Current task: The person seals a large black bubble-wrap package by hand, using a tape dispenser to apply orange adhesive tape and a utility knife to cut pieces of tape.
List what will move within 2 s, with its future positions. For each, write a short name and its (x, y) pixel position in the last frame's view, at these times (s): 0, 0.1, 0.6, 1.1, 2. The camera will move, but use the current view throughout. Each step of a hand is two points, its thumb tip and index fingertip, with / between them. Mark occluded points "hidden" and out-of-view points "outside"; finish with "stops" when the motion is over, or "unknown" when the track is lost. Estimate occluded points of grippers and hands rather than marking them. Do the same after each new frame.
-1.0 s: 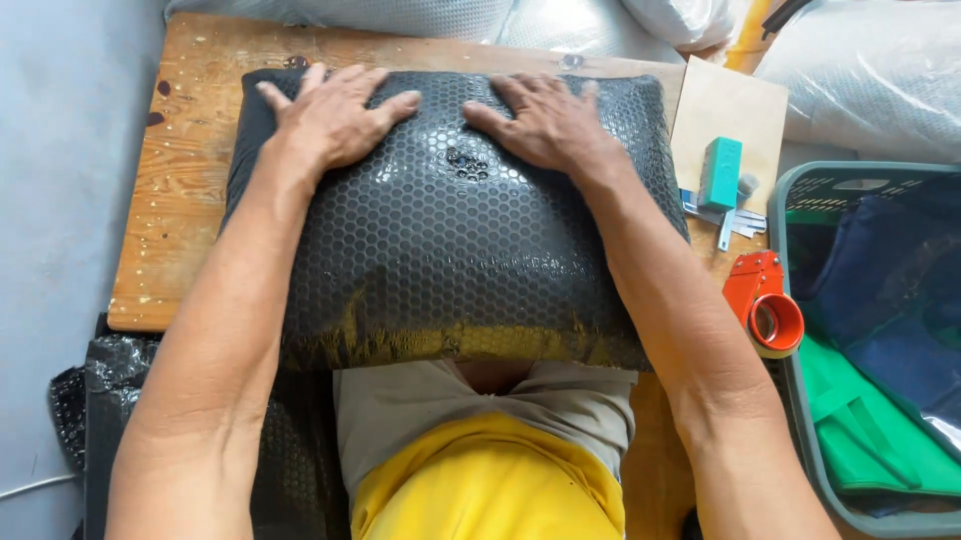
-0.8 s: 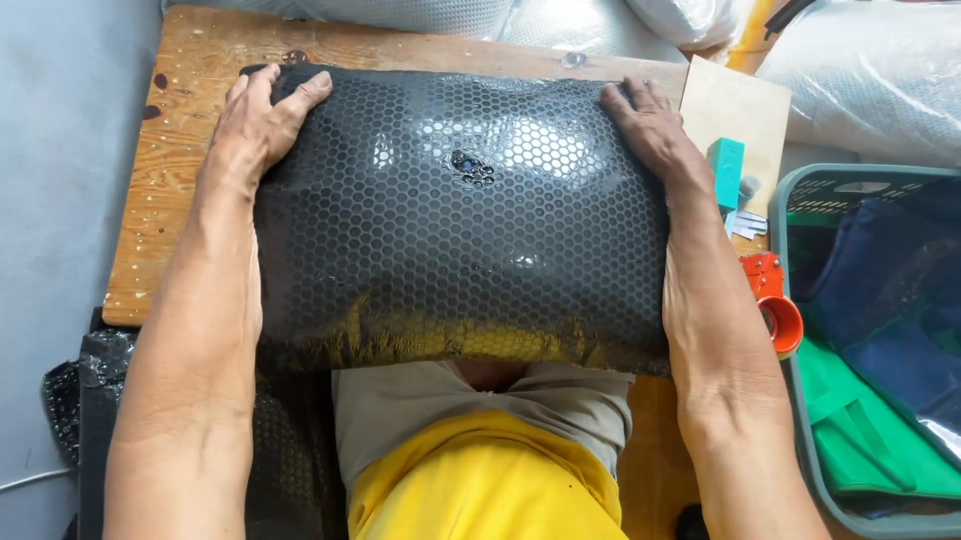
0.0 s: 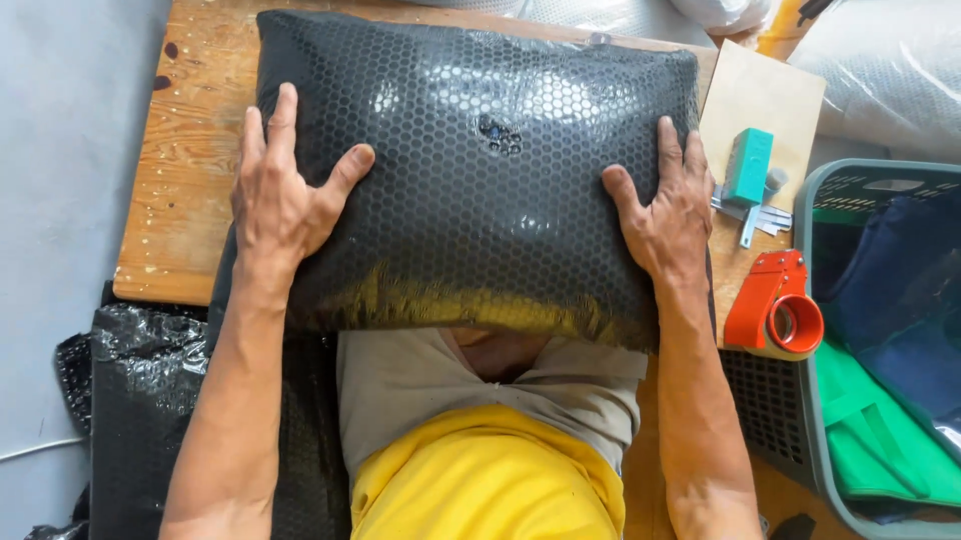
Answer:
large black bubble-wrap package: (466, 180) (466, 183) (477, 202) (451, 217) (516, 214)
left hand: (365, 150)/(286, 84) (364, 161)/(284, 91) (322, 207)/(248, 132) (326, 307)/(329, 269) (294, 197)/(314, 153)
right hand: (614, 169)/(668, 118) (614, 176)/(668, 122) (653, 244)/(712, 197) (696, 346)/(694, 356) (688, 381)/(695, 344)

